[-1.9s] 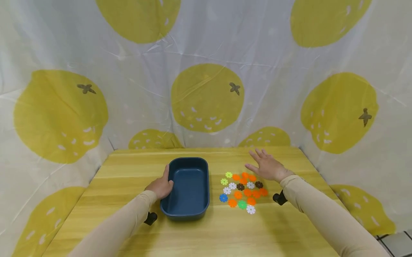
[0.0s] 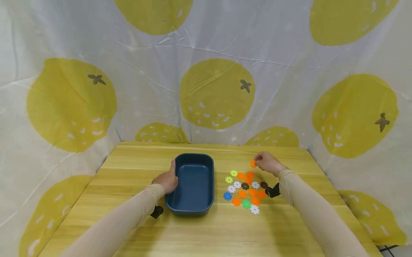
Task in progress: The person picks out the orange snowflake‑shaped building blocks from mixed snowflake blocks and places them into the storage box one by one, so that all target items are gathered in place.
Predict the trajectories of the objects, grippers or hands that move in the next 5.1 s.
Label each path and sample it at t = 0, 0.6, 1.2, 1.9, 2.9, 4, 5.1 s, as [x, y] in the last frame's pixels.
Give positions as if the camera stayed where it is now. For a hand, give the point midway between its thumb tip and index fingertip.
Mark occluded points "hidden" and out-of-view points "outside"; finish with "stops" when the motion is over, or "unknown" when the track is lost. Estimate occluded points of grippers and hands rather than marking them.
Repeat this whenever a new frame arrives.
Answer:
orange snowflake block: [253, 163] [185, 178] [182, 192] stops
orange snowflake block: [250, 174] [250, 174] [250, 174] [250, 174] [251, 175] [186, 167] [184, 178]
right hand: [249, 163] [184, 175] [183, 175] [249, 168] [250, 174] [183, 165] [231, 152]

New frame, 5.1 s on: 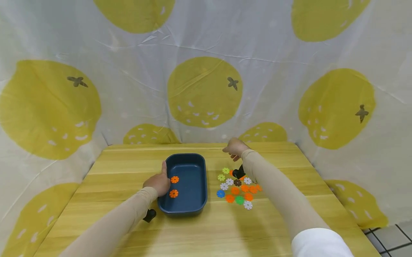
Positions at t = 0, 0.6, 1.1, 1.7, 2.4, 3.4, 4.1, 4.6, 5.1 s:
orange snowflake block: [232, 173] [232, 173] [233, 173] [233, 157] [182, 168] [185, 174] stops
right hand: [221, 151] [232, 174] [231, 173] [228, 158] [180, 166] [212, 155] [237, 175] [237, 177] [235, 173]

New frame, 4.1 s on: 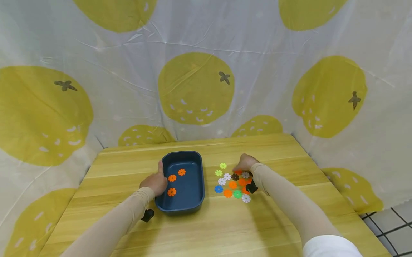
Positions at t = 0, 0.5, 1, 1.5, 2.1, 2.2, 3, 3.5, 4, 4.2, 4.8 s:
orange snowflake block: [238, 172] [238, 172] [237, 169] [193, 160] [176, 184] stops
right hand: [233, 170] [233, 172] [231, 168] [189, 159] [174, 178] [174, 177] [243, 172] [252, 179] [251, 181] stops

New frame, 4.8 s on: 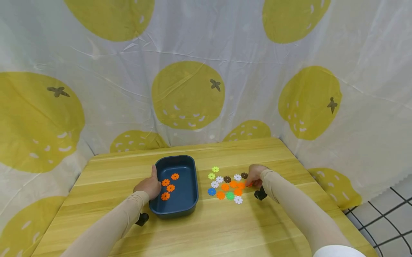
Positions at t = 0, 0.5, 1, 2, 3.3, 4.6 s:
orange snowflake block: [249, 183] [211, 159] [177, 185] stops
orange snowflake block: [225, 187] [225, 187] [225, 187] [225, 187] [225, 186] [198, 167]
right hand: [244, 184] [205, 160] [173, 182] [219, 175] [222, 185] [193, 167]

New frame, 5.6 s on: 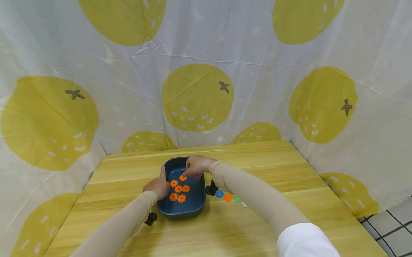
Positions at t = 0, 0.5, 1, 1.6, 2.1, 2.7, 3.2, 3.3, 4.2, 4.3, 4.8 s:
orange snowflake block: [241, 187] [241, 187] [243, 188] [239, 185] [201, 172] [189, 198] stops
right hand: [182, 177] [230, 182] [239, 189] [235, 183] [199, 170] [182, 194] [199, 180] [208, 180] [227, 199] stops

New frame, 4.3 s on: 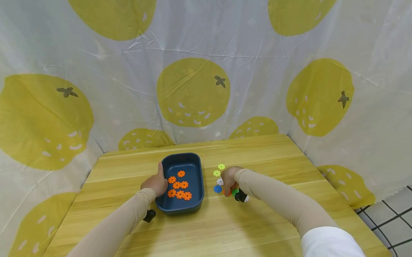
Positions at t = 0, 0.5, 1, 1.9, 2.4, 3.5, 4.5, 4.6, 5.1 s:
orange snowflake block: [227, 193] [227, 192] [205, 167] [182, 191] stops
orange snowflake block: [247, 183] [247, 183] [247, 183] [247, 183] [247, 183] [229, 167] [188, 178] stops
right hand: [224, 195] [223, 193] [203, 171] [189, 173] [241, 178] [223, 167] [180, 174] [184, 171] [235, 180]

